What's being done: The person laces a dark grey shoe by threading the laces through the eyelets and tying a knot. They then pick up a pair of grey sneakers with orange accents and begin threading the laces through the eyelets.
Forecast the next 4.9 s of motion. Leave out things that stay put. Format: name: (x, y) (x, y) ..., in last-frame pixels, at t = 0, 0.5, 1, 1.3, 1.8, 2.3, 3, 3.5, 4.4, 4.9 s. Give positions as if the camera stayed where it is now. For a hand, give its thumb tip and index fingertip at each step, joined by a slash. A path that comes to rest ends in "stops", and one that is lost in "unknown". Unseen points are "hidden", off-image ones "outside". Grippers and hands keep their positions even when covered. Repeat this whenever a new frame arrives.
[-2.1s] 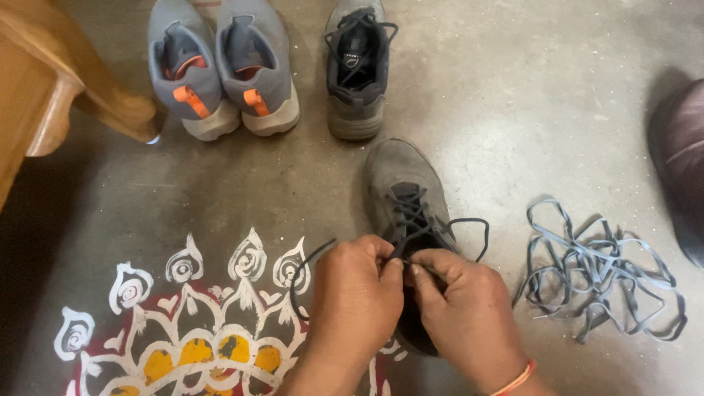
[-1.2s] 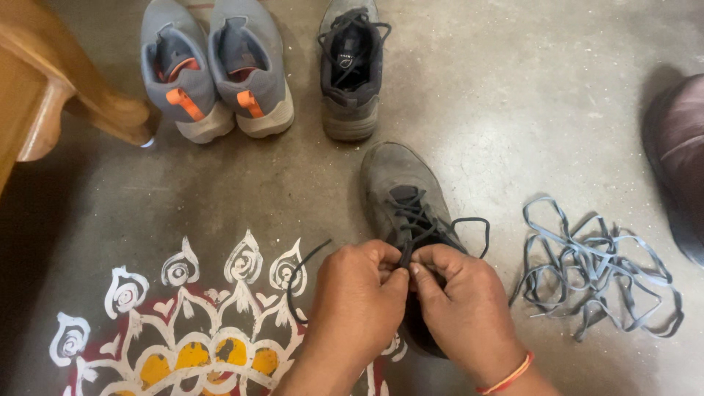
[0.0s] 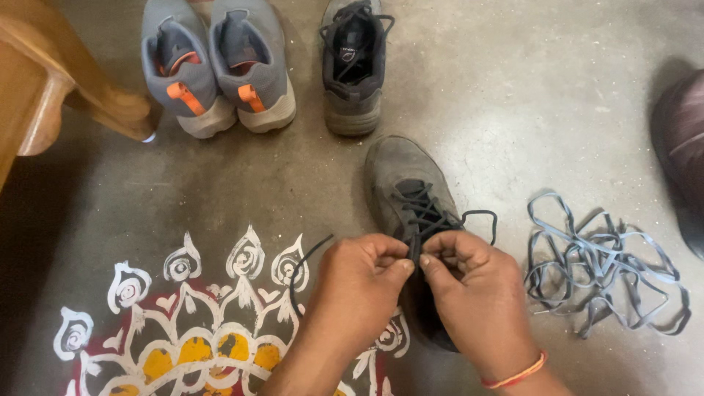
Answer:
dark grey shoe: (420, 225) (414, 232) (422, 241) (418, 241) (417, 243) (416, 243) (404, 236) (404, 243) stops
black shoelace: (422, 220) (414, 222) (416, 224) (401, 231) (411, 228) (412, 228) (412, 225) (421, 234) (421, 223) (413, 215)
left hand: (406, 265)/(403, 263) (385, 248)/(389, 253) (387, 271)/(389, 249) (318, 223)/(318, 212) (381, 269)/(379, 254) (382, 262)/(380, 256) (394, 232)/(414, 217) (401, 251)/(405, 212) (384, 224)/(384, 216) (383, 245)/(366, 176)
right hand: (424, 260)/(423, 257) (424, 265)/(423, 244) (465, 244)/(466, 213) (444, 275)/(441, 238) (437, 276)/(461, 200) (431, 267)/(457, 199) (420, 264)/(424, 216) (466, 231)/(450, 230) (477, 213)/(457, 221) (467, 223)/(453, 216)

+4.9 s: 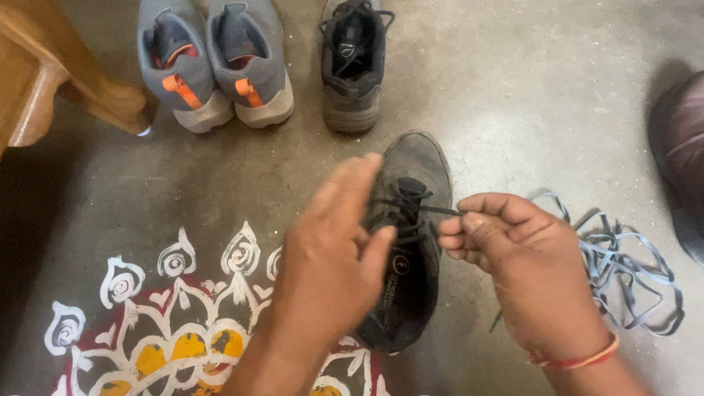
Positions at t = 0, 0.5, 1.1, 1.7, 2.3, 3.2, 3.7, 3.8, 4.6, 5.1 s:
black shoelace: (418, 209) (418, 219) (414, 217) (413, 217) (406, 216) (404, 219) stops
left hand: (387, 239)/(371, 168) (422, 242)/(421, 229) (428, 243)/(424, 237) (413, 245)/(410, 244) (385, 220)/(390, 223) (422, 256)/(418, 255) (423, 258)/(412, 267) (424, 264)/(413, 270) (417, 255)/(412, 260) (413, 255)/(410, 264)
right hand: (473, 218)/(459, 210) (440, 239)/(430, 236) (446, 233)/(446, 238) (419, 262)/(436, 241) (442, 260)/(433, 247) (447, 261)/(439, 252) (438, 265)/(431, 259) (438, 265)/(431, 259) (432, 270)/(422, 260) (436, 268)/(429, 262)

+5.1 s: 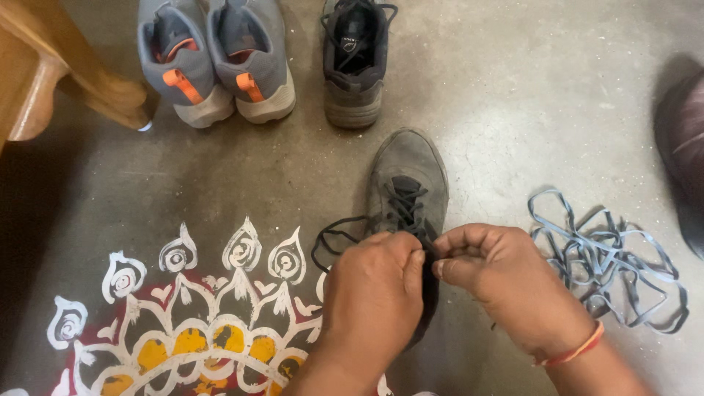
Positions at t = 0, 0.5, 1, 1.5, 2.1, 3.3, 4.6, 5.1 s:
left hand: (418, 251)/(414, 260) (407, 249)/(408, 242) (413, 255)/(418, 248) (417, 250)/(415, 254) (421, 247)/(419, 254) (417, 249)/(418, 246) (397, 273)/(393, 225) (405, 256)/(393, 204)
right hand: (440, 265)/(433, 258) (429, 256)/(439, 250) (431, 252)/(434, 248) (434, 253)/(434, 251) (439, 258)/(428, 250) (433, 260)/(424, 250) (423, 267)/(411, 250) (409, 269)/(402, 236)

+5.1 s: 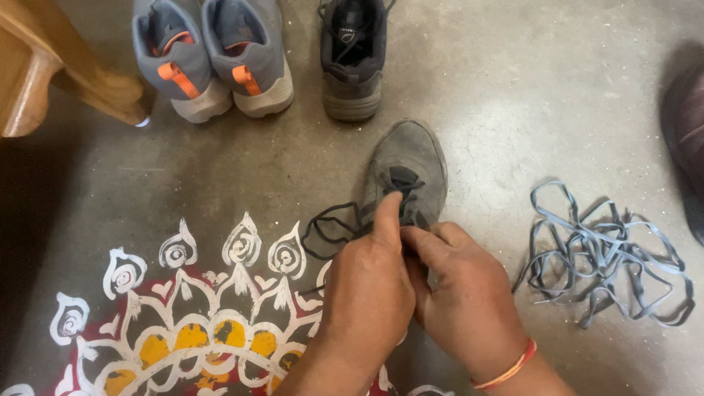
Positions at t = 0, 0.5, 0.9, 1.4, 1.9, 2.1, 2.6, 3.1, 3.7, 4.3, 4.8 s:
left hand: (401, 250)/(388, 197) (391, 254)/(395, 228) (405, 242)/(402, 253) (409, 247)/(404, 253) (403, 240)/(405, 234) (399, 246)/(397, 240) (396, 245)/(389, 244) (397, 246)/(392, 239) (395, 248)/(395, 236) (390, 247)/(394, 237) (390, 244)/(385, 241)
right hand: (406, 264)/(398, 231) (416, 265)/(409, 244) (419, 247)/(416, 230) (418, 266)/(411, 240) (420, 265)/(407, 242) (420, 256)/(408, 241) (412, 262)/(402, 241) (407, 266)/(402, 244) (400, 263)/(396, 242) (403, 263)/(398, 242) (402, 265)/(401, 240)

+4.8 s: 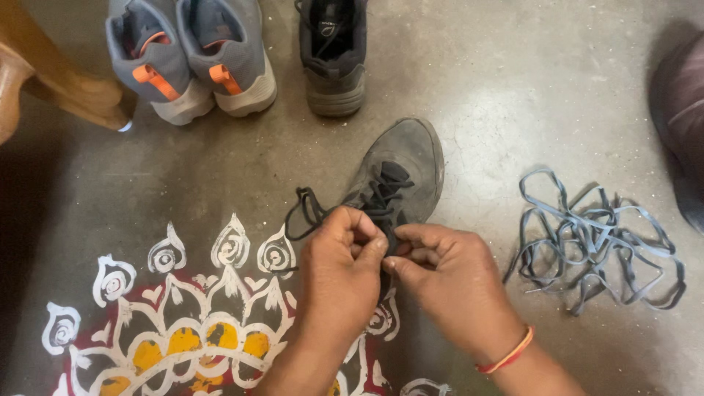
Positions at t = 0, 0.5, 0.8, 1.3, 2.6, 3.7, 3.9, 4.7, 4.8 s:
dark grey shoe: (383, 211) (384, 211) (393, 213) (378, 220) (376, 226) (377, 233) (371, 248) (357, 345) (358, 342)
black shoelace: (377, 202) (379, 198) (393, 195) (398, 219) (371, 214) (378, 202) (382, 197) (383, 216) (384, 211)
left hand: (379, 243)/(374, 240) (381, 252)/(381, 213) (386, 250)/(385, 206) (320, 246)/(317, 158) (330, 220)/(342, 198) (371, 207)/(356, 210) (389, 211)/(378, 217) (374, 214)/(367, 237) (373, 210)/(365, 236)
right hand: (392, 263)/(391, 238) (445, 227)/(433, 224) (462, 220)/(470, 187) (513, 220)/(516, 212) (393, 261)/(405, 212) (415, 232)/(406, 233) (402, 237)/(387, 234) (403, 226)/(395, 235) (397, 218)/(388, 227)

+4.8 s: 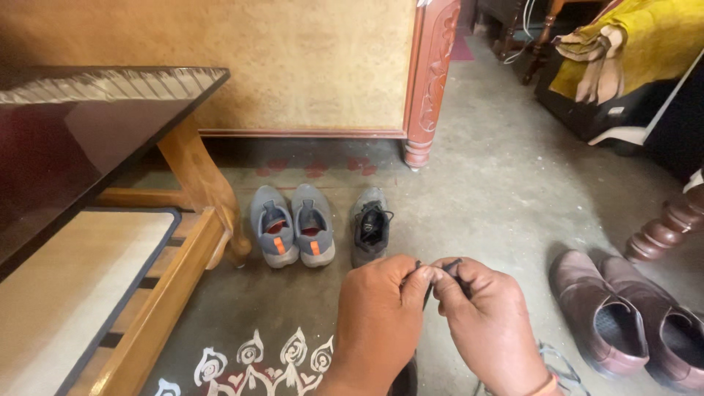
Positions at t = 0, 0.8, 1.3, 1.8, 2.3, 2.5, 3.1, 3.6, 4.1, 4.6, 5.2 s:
dark grey shoe: (407, 369) (391, 303) (404, 293) (408, 305) (407, 311) (400, 309) (428, 233) (468, 119) (476, 101) stops
black shoelace: (442, 273) (400, 287) (400, 287) (400, 287) (400, 287) (400, 287) (429, 208) (469, 96) (465, 80) stops
grey sneaker with orange accents: (273, 227) (273, 227) (273, 227) (273, 227) (273, 227) (273, 227) (273, 227) (273, 227) (273, 227) (207, 116) (282, 234)
grey sneaker with orange accents: (312, 224) (312, 224) (312, 224) (312, 224) (312, 224) (312, 224) (312, 224) (312, 224) (312, 224) (285, 117) (349, 220)
left hand: (425, 270)/(417, 287) (383, 332)/(356, 266) (392, 327)/(394, 318) (404, 317)/(406, 301) (399, 356)/(384, 263) (385, 346)/(380, 270) (425, 258)/(413, 218) (444, 163)/(429, 121) (361, 205)/(338, 162) (287, 185)/(262, 123) (349, 318)/(349, 262)
right hand: (436, 276)/(427, 283) (432, 325)/(449, 290) (419, 351)/(443, 278) (424, 348)/(456, 278) (419, 366)/(443, 289) (417, 364)/(436, 278) (465, 254)/(454, 207) (471, 130)/(489, 85) (402, 220)/(407, 176) (295, 189)/(289, 134) (399, 290)/(390, 287)

